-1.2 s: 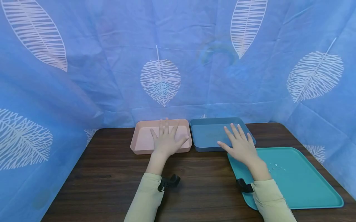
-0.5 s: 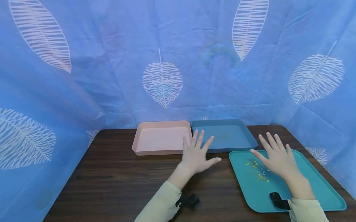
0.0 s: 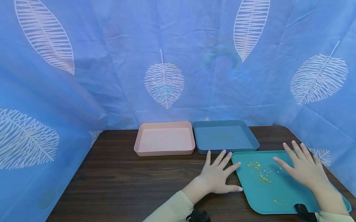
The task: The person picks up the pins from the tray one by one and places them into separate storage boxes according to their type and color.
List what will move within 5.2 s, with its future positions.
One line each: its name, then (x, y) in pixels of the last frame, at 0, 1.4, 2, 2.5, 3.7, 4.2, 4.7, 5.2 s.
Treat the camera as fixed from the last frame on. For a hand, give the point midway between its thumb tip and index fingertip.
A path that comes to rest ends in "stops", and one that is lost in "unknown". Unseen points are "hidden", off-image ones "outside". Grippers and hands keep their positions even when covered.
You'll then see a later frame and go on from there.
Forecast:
teal tray: (290, 182) (281, 182) (262, 184) (241, 184) (204, 183) stops
left hand: (246, 175) (243, 189) (224, 190) (204, 189) unknown
right hand: (284, 151) (304, 177) (289, 179) (273, 187) (238, 195) (234, 191) (227, 172) (220, 161)

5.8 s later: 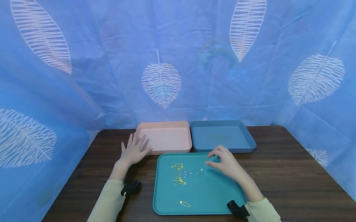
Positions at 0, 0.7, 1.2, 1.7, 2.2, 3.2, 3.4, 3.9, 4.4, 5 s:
silver safety pin: (204, 172) (204, 172) (203, 173) (203, 171) (198, 163) (184, 141) (182, 137) (176, 132) (179, 143) (179, 143)
right hand: (211, 161) (211, 174) (213, 175) (214, 172) (209, 163) (194, 142) (192, 137) (187, 133) (185, 131) (189, 133)

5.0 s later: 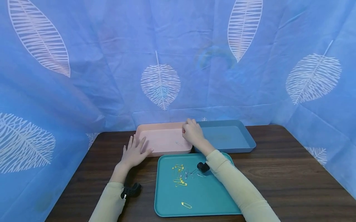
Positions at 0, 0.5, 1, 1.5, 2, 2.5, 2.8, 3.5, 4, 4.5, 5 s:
silver safety pin: (201, 176) (201, 176) (201, 176) (201, 176) (201, 176) (200, 176) (200, 176) (197, 176) (192, 170) (187, 160) (184, 148)
right hand: (189, 133) (194, 138) (202, 147) (207, 158) (205, 172) (206, 176) (206, 176) (204, 173) (196, 164) (192, 156) (190, 146)

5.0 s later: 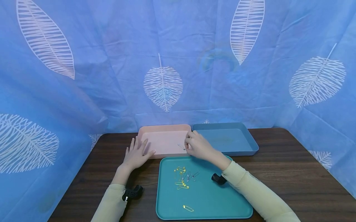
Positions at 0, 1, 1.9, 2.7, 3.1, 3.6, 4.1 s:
silver safety pin: (186, 150) (180, 135) stops
right hand: (192, 149) (186, 135) (186, 134) (194, 140) (198, 146) (200, 157) (201, 169)

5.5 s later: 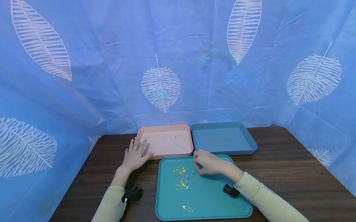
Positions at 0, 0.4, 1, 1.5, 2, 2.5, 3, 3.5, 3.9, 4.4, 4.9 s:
silver safety pin: (195, 173) (192, 169) (186, 158) (179, 149) (174, 144) (169, 142) (168, 141) (170, 144) stops
right hand: (204, 170) (200, 165) (194, 157) (188, 148) (182, 142) (178, 140) (176, 138) (176, 139) (179, 140) (184, 142) (188, 149)

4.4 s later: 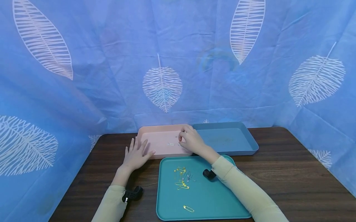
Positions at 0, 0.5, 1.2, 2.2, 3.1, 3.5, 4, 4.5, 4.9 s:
silver safety pin: (190, 176) (190, 176) (190, 176) (189, 175) (190, 170) (190, 166) (185, 157) (179, 148) (176, 142)
right hand: (185, 141) (189, 149) (193, 164) (196, 173) (196, 166) (196, 163) (191, 155) (186, 146) (183, 141)

